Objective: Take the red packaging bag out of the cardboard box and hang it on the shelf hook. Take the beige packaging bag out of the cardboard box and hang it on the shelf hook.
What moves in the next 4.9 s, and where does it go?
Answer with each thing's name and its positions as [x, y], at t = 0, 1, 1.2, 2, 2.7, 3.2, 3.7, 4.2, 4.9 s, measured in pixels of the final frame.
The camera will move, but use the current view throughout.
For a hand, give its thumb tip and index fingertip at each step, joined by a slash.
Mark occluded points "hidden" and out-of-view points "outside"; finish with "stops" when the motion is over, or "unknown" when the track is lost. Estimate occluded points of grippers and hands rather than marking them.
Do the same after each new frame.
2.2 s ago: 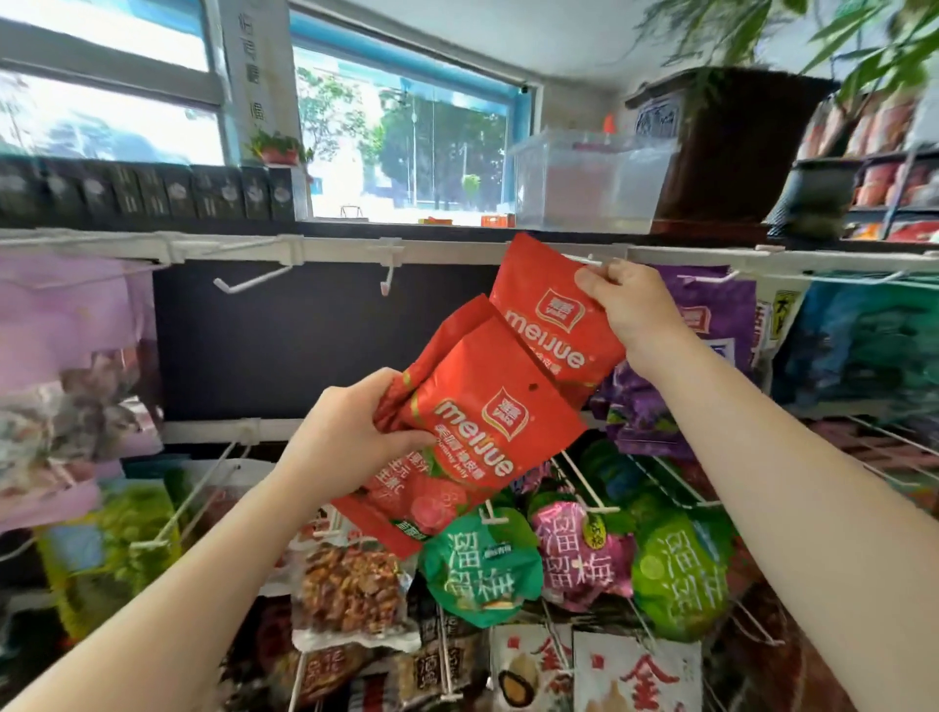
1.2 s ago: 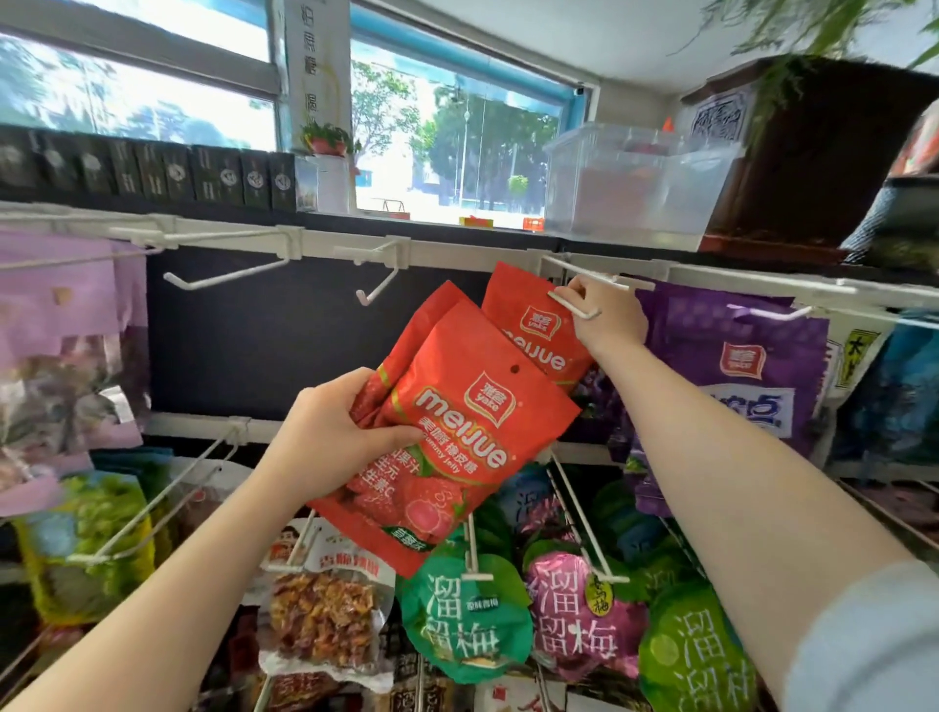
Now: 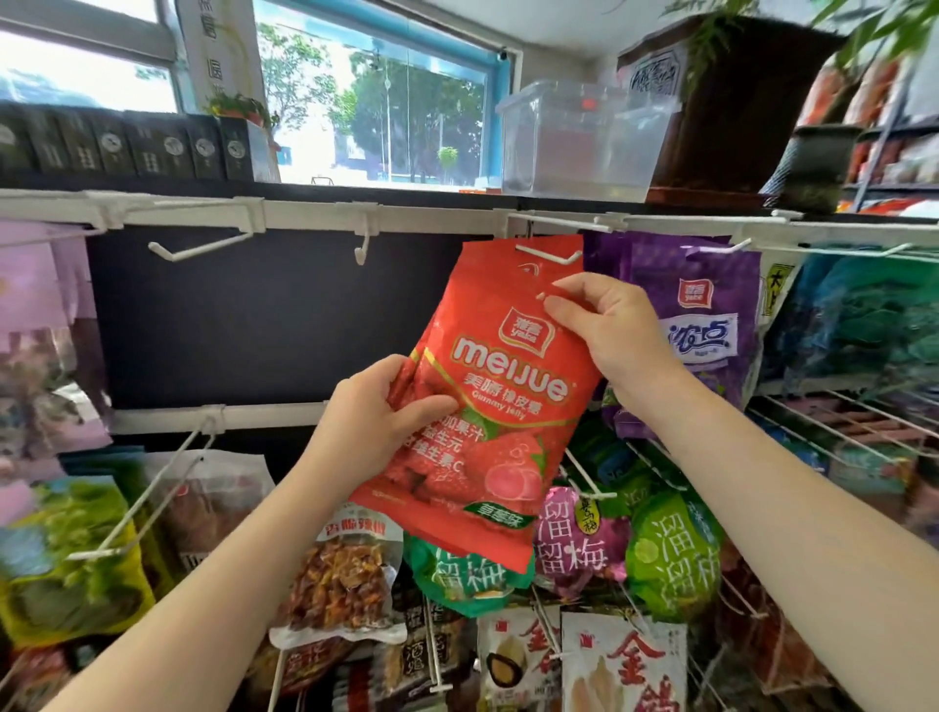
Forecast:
red Meijue gummy bag: [493, 404] [514, 344] [511, 337] [468, 290] [468, 290] [468, 290] hidden hidden hidden
red Meijue gummy bag: [415, 367] [371, 427] [349, 431] [485, 389] [554, 342] [525, 332] [514, 328] [523, 304] [523, 304]
left hand: [455, 397]/[435, 391] [344, 378]/[320, 408] [319, 383]/[296, 414] [434, 356]/[409, 394] [519, 411]/[498, 359] [508, 402]/[480, 359] [475, 370]/[447, 336] [778, 642]/[765, 618] outside
right hand: [540, 296]/[536, 294] [557, 245]/[559, 255] [546, 240]/[546, 253] [539, 288]/[529, 296] [587, 238]/[584, 242] [539, 244]/[536, 253] [566, 257]/[572, 244] [845, 584]/[837, 591] outside

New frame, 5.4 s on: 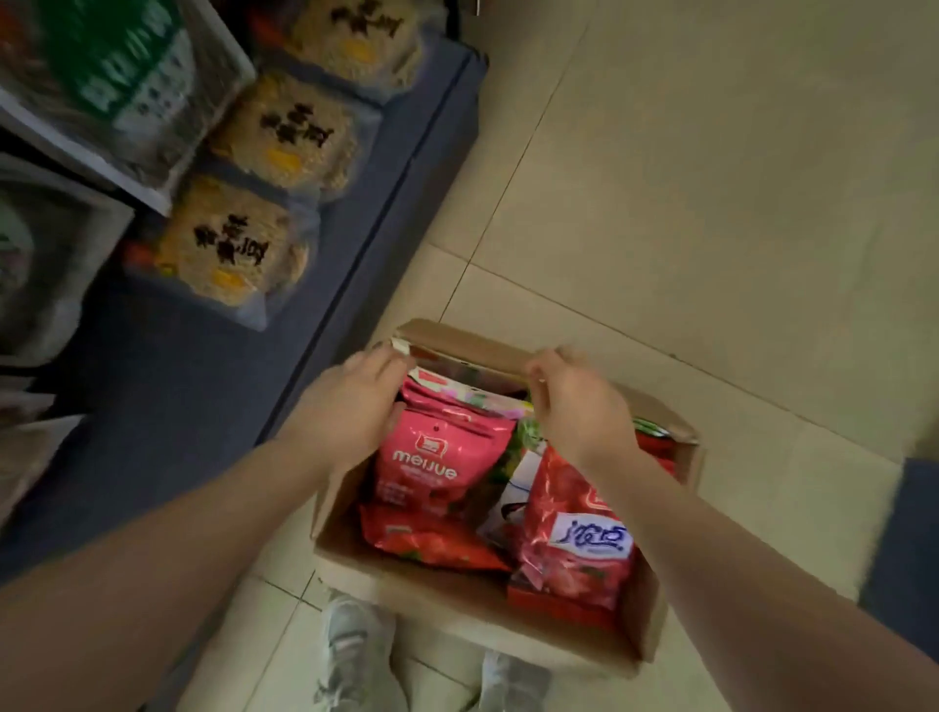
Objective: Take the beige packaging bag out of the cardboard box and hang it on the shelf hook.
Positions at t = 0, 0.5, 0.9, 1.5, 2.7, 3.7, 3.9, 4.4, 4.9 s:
beige lollipop bag: [458, 367] [439, 375] [410, 276] hidden hidden hidden hidden hidden hidden
beige lollipop bag: [467, 393] [456, 414] [357, 429] hidden hidden hidden hidden hidden hidden
left hand: [396, 398]/[408, 364] [418, 397]/[415, 406] [299, 442]/[291, 437] unknown
right hand: [536, 374]/[533, 368] [483, 373]/[478, 374] [524, 261]/[505, 269] unknown

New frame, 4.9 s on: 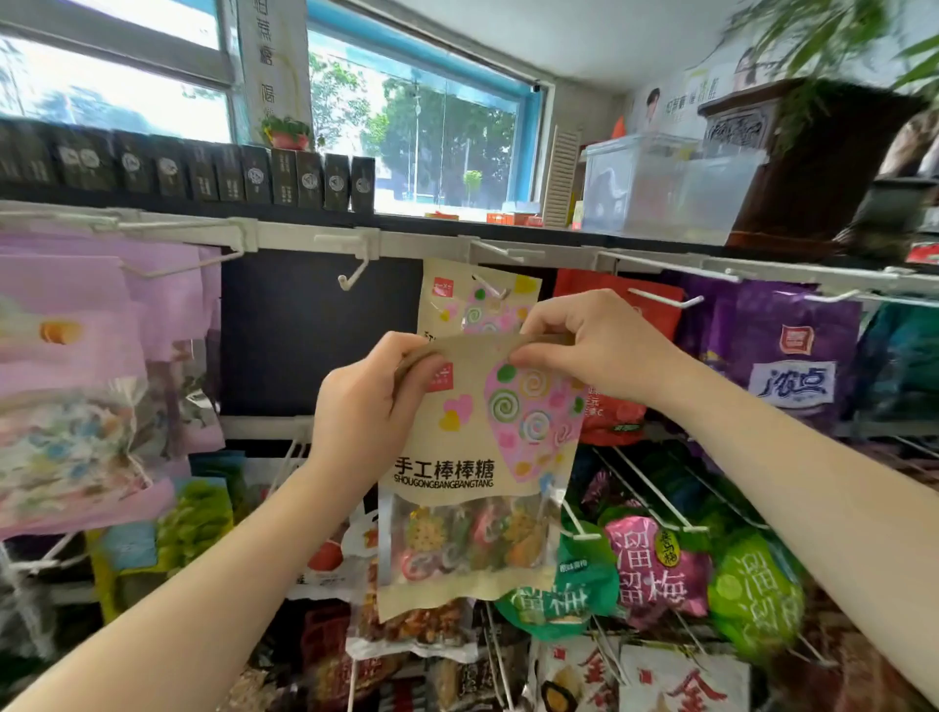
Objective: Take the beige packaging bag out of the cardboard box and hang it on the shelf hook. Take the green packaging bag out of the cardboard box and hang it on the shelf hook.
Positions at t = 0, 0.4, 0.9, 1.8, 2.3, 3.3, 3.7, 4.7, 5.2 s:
beige lollipop bag: [477, 470] [496, 407] [486, 405] [471, 359] [485, 385] stops
left hand: [442, 354]/[431, 347] [470, 437]/[432, 387] [461, 420]/[431, 384] [433, 399]/[416, 398] outside outside outside outside outside
right hand: [502, 356]/[513, 360] [521, 299]/[526, 311] [501, 291]/[522, 308] [516, 304]/[521, 280] outside outside outside outside outside

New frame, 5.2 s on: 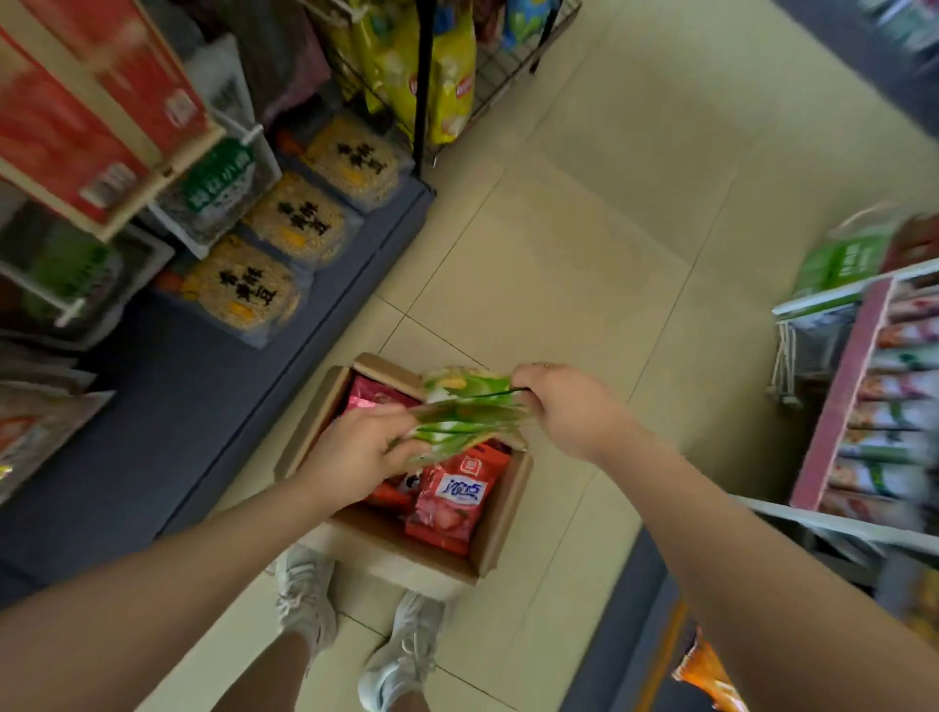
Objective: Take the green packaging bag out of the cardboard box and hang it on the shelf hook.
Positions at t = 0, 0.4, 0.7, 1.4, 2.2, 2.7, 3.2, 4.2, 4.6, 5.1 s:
green durian candy bag: [472, 388] [523, 551] hidden hidden hidden hidden hidden hidden hidden hidden
green durian candy bag: [469, 413] [306, 595] hidden hidden hidden hidden hidden hidden hidden hidden
green durian candy bag: [458, 435] [273, 634] hidden hidden hidden hidden hidden hidden hidden hidden
left hand: [432, 444]/[396, 453] [211, 614]/[173, 611] unknown
right hand: [512, 390]/[513, 398] [514, 431]/[509, 421] unknown

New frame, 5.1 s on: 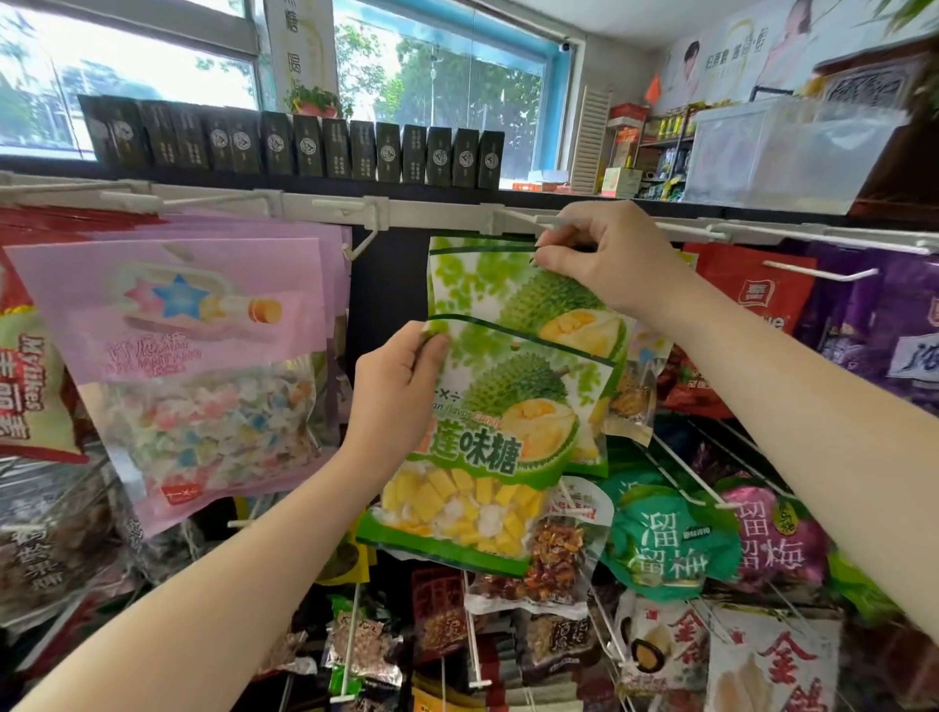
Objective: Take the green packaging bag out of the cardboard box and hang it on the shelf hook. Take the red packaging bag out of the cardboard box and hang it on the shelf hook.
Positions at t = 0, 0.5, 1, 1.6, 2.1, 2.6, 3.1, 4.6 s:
green durian candy bag: [525, 311] [520, 299] [491, 281] [471, 238] [471, 238] [471, 238] hidden hidden
green durian candy bag: [487, 443] [492, 436] [476, 417] [472, 413] [519, 368] [516, 355] [496, 332] hidden
left hand: [441, 334]/[442, 370] [441, 330]/[440, 360] [428, 316]/[430, 347] [426, 308]/[425, 348] [476, 291]/[471, 291] [508, 403]/[471, 330] [485, 369]/[450, 337] outside
right hand: [529, 252]/[533, 256] [530, 254]/[536, 259] [508, 232]/[513, 251] [534, 249]/[538, 257] [531, 267]/[531, 273] [531, 254]/[531, 261] [519, 239]/[522, 247] outside

